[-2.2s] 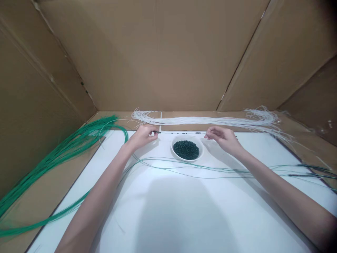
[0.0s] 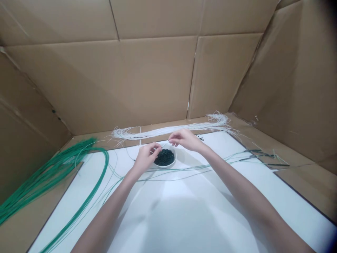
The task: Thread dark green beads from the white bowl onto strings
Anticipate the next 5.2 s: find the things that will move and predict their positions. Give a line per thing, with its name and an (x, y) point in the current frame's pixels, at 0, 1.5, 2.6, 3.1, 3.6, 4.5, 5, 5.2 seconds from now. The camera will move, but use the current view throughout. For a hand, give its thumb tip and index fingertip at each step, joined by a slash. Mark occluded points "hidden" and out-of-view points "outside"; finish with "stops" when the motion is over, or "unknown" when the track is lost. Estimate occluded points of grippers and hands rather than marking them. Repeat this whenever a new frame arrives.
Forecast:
thin string threaded with dark green beads: (165, 145) (162, 145) (155, 149) (159, 147) (160, 150) (161, 146) (158, 144) (157, 145)
left hand: (161, 148)/(162, 151) (159, 149)/(161, 151) (156, 149)/(159, 152) (158, 148)/(155, 135) (160, 149)/(160, 147) (153, 148)/(162, 144) (140, 158)/(144, 150) (138, 152)/(140, 152)
right hand: (170, 142)/(170, 144) (168, 140)/(166, 144) (165, 155)/(154, 151) (162, 146)/(160, 150) (162, 147)/(162, 149) (165, 143)/(166, 145) (171, 136)/(171, 137) (174, 133)/(174, 134)

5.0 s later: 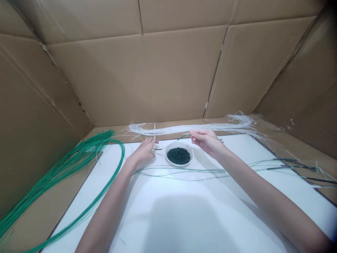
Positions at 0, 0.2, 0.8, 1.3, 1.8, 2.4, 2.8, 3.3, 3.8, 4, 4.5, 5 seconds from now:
thin string threaded with dark green beads: (176, 141) (175, 142) (169, 135) (178, 133) (170, 130) (170, 134) (170, 138) (159, 131) (154, 131) (154, 141) (171, 146) (171, 144)
left hand: (155, 153)/(159, 146) (154, 147)/(155, 147) (150, 122)/(151, 125) (167, 119)/(167, 121) (161, 120)/(161, 121) (158, 123)/(158, 125) (157, 130)/(156, 136) (123, 120)/(123, 118) (106, 110)/(103, 117) (116, 137)/(114, 133) (165, 151)/(164, 153) (165, 140)/(163, 144)
right hand: (191, 134)/(190, 135) (195, 131)/(194, 132) (188, 141)/(186, 145) (166, 121)/(164, 127) (178, 140)/(175, 145) (181, 153)/(181, 154) (186, 148)/(184, 150) (191, 144)/(188, 146) (190, 145)/(187, 148) (188, 147)/(184, 150) (187, 146)/(183, 149) (189, 153)/(184, 155)

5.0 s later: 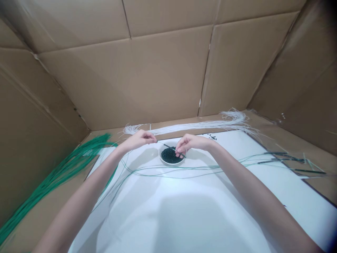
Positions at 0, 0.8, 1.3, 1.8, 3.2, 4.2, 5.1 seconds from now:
left hand: (156, 141)/(156, 145) (164, 143)/(161, 145) (160, 140)/(157, 143) (163, 141)/(162, 144) (160, 144)/(160, 147) (162, 143)/(163, 145) (162, 141)/(163, 143)
right hand: (180, 152)/(176, 154) (169, 150)/(167, 152) (172, 151)/(172, 155) (172, 150)/(169, 153) (174, 153)/(170, 149) (170, 149)/(168, 143) (173, 140)/(172, 137)

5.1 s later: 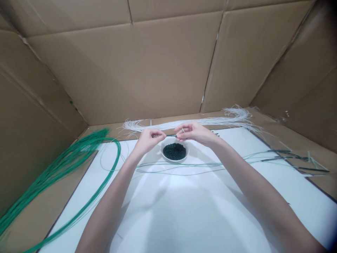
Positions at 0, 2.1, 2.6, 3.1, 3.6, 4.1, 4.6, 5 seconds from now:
thin string threaded with dark green beads: (169, 136) (215, 166) (217, 167) hidden hidden hidden hidden hidden
bunch of thin green strings with beaded ends: (197, 167) (197, 167) (197, 167) (197, 167) (205, 170) (205, 164) (210, 172) (209, 176)
left hand: (165, 137)/(166, 139) (110, 180)/(108, 181) (105, 182)/(102, 185) (124, 172)/(123, 155) (149, 168)/(151, 172) (147, 170)/(150, 172) (153, 171)/(154, 174) (121, 169)/(118, 178)

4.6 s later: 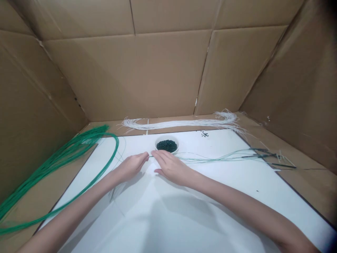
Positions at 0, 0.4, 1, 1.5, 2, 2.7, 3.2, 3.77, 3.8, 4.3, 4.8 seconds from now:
single thin green strand: (123, 153) (123, 153) (123, 153) (125, 150) (127, 153) (130, 155) (130, 157) (133, 157) (132, 157) (133, 155) (138, 145)
left hand: (146, 160)/(147, 163) (119, 156)/(116, 164) (110, 158)/(111, 163) (122, 154)/(123, 157) (122, 155)/(123, 158) (121, 131)/(122, 129) (121, 135)/(123, 131) (127, 134)/(128, 131) (127, 134)/(128, 131) (129, 130)/(131, 129) (134, 112)/(136, 111)
right hand: (155, 171)/(151, 156) (154, 157)/(153, 160) (156, 164)/(154, 165) (132, 150)/(132, 152) (130, 137)/(129, 138) (138, 130)/(138, 130) (142, 125)/(144, 123) (140, 124)/(142, 123) (140, 124)/(142, 123) (144, 117)/(144, 119) (157, 120)/(157, 122)

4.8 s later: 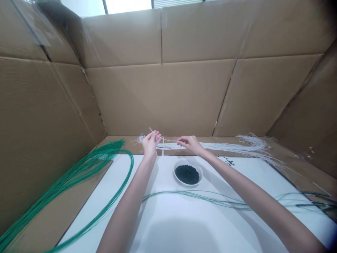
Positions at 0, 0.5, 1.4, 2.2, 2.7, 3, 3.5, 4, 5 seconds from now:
single thin green strand: (157, 169) (158, 171) (171, 159) (195, 135) hidden hidden hidden hidden hidden
single white string: (171, 141) (172, 143) (177, 138) (213, 114) (183, 125) (179, 127) (140, 115) (154, 97) (159, 140)
left hand: (155, 133)/(157, 132) (153, 136)/(155, 135) (178, 138)/(181, 143) (194, 121)/(196, 124) (180, 118)/(182, 117) (166, 118)/(168, 115) (96, 92)/(104, 96) (144, 100)/(144, 105) unknown
right hand: (178, 142)/(177, 144) (179, 145)/(177, 147) (175, 133)/(174, 137) (247, 104)/(241, 105) (191, 138)/(191, 137) (194, 142)/(195, 140) (194, 142)/(195, 140) (185, 135)/(184, 128) (203, 140)/(201, 139)

